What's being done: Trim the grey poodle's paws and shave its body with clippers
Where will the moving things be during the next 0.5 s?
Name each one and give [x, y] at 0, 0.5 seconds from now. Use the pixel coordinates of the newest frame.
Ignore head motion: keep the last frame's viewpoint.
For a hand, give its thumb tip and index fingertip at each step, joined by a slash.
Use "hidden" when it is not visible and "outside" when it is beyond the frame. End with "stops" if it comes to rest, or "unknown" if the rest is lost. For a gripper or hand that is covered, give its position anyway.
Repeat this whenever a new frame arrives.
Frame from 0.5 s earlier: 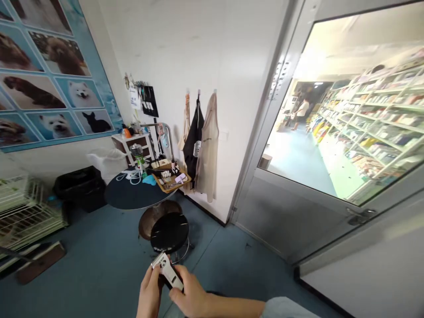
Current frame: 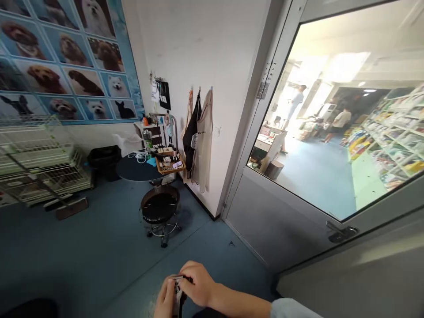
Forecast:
white and black cordless clippers: [180, 294] outside
left hand: [174, 279]/[176, 280] outside
right hand: [178, 282]/[174, 289] outside

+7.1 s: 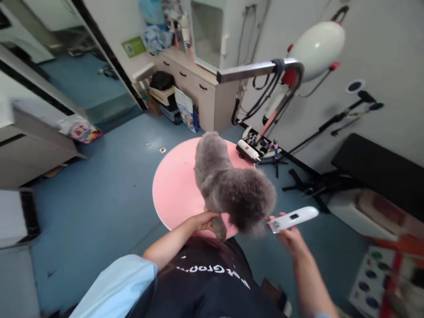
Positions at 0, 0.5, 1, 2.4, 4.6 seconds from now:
white and black cordless clippers: [293, 219] [261, 237] [222, 258] [261, 294] [243, 290]
grey poodle: [229, 185] [225, 194] [230, 192] [237, 188] [236, 186]
left hand: [221, 216]/[225, 221] [224, 229]/[227, 241] [227, 239]/[225, 242] [248, 238]/[247, 234] [251, 238]/[249, 234]

